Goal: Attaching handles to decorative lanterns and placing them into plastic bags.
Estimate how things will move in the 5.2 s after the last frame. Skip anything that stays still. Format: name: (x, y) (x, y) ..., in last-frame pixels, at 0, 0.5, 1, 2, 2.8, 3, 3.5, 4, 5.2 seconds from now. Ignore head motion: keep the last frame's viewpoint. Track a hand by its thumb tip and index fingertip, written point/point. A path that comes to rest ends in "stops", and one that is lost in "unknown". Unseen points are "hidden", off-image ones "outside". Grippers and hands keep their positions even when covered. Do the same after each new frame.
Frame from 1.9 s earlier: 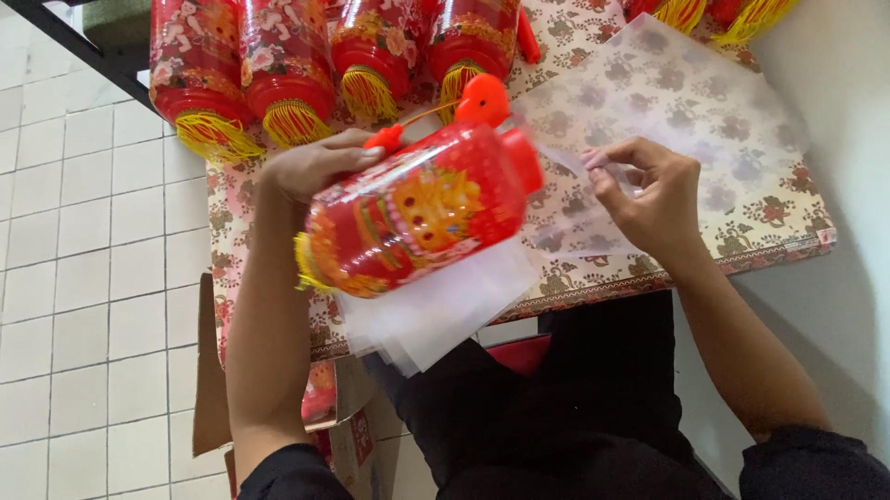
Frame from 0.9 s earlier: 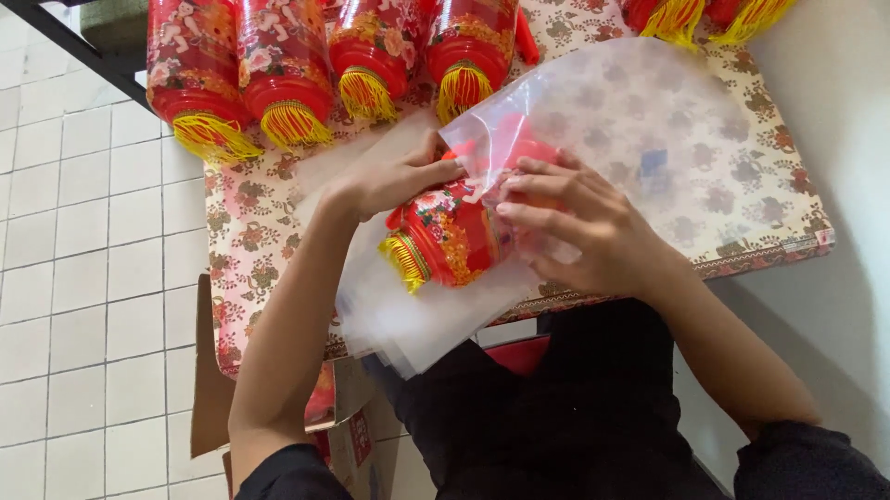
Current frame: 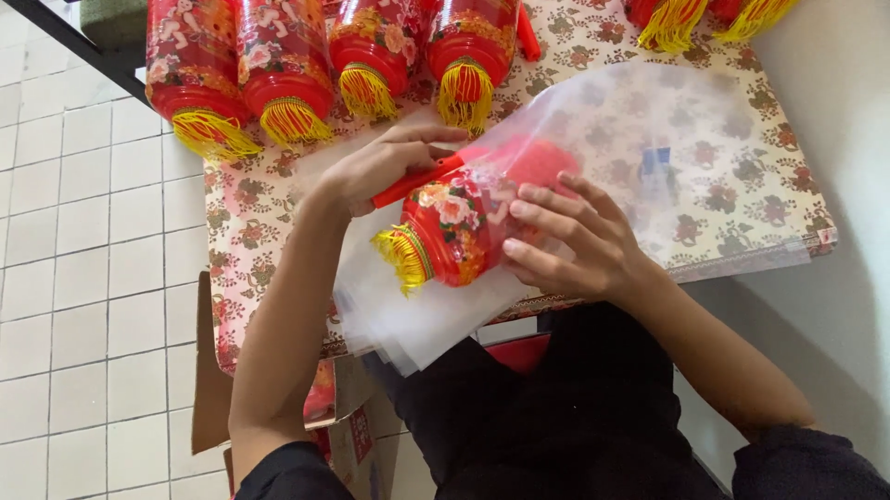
red lantern with yellow tassel and handle: (484, 215) (478, 226) (466, 229) (494, 210) (486, 214) (485, 205) (492, 186) (508, 189) (512, 142)
clear plastic bag: (612, 174) (581, 163) (576, 167) (566, 155) (581, 142) (578, 135) (585, 115) (581, 125) (536, 109)
left hand: (431, 163)/(465, 137) (443, 165)/(463, 115) (461, 168)/(460, 149) (421, 204)/(458, 123) (386, 68)/(443, 149) (376, 66)/(441, 146) (375, 85)/(441, 124) (451, 135)/(470, 105) (441, 115)/(441, 98)
right hand: (501, 261)/(494, 249) (505, 276)/(502, 280) (477, 268)/(468, 228) (466, 264)/(462, 232) (457, 277)/(457, 281) (456, 268)/(454, 269) (436, 246)/(444, 235) (484, 247)/(482, 258) (537, 216)/(590, 200)

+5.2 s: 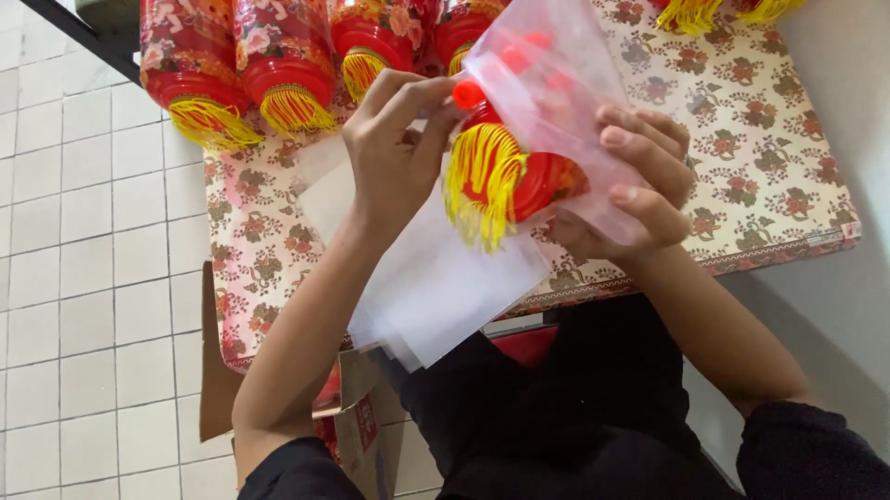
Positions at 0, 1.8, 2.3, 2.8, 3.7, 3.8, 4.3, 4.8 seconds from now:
red lantern with yellow tassel and handle: (528, 132) (487, 87) (485, 45) (522, 129) (600, 185) (596, 193) (602, 205) (587, 160)
clear plastic bag: (556, 97) (483, 63) (499, 46) (532, 93) (634, 133) (631, 134) (640, 139) (599, 87)
left hand: (452, 102)/(452, 84) (348, 51)/outside (384, 98)/outside (382, 62)/(413, 24) (480, 43)/(484, 21) (531, 58)/(525, 35) (557, 68)/(547, 51) (449, 25)/(437, 47)
right hand: (554, 212)/(613, 196) (479, 71)/(523, 16) unknown

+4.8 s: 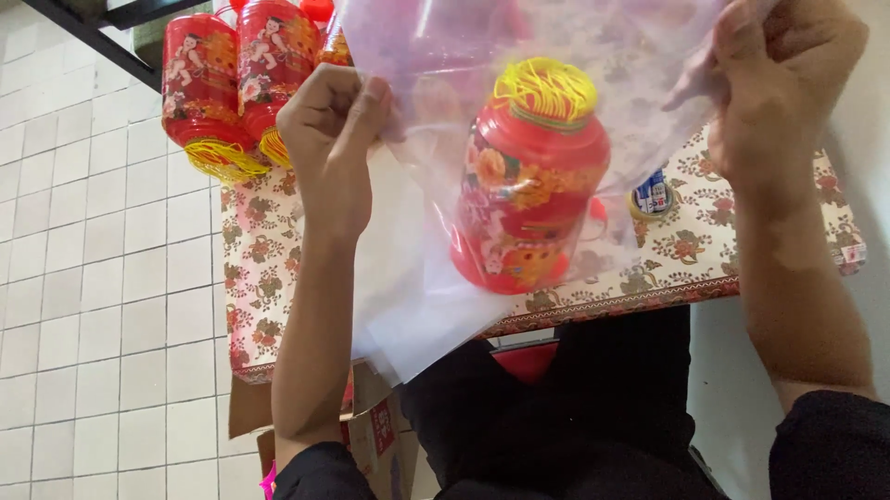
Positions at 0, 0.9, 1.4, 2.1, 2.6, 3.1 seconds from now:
red lantern with yellow tassel and handle: (528, 192) (517, 231) (525, 209) (526, 210) (516, 201) (516, 213)
clear plastic bag: (535, 125) (528, 139) (533, 185) (546, 219) (527, 195) (527, 204)
left hand: (384, 81)/(378, 99) (344, 125)/(358, 120) (337, 108)/(350, 83) (370, 142)/(410, 121) (417, 138)/(414, 127) (472, 213)/(354, 136)
right hand: outside/(714, 29) (725, 61)/(709, 52) (680, 21)/(681, 40) (665, 82)/(616, 68) (619, 100)/(635, 84) (581, 177)/(628, 92)

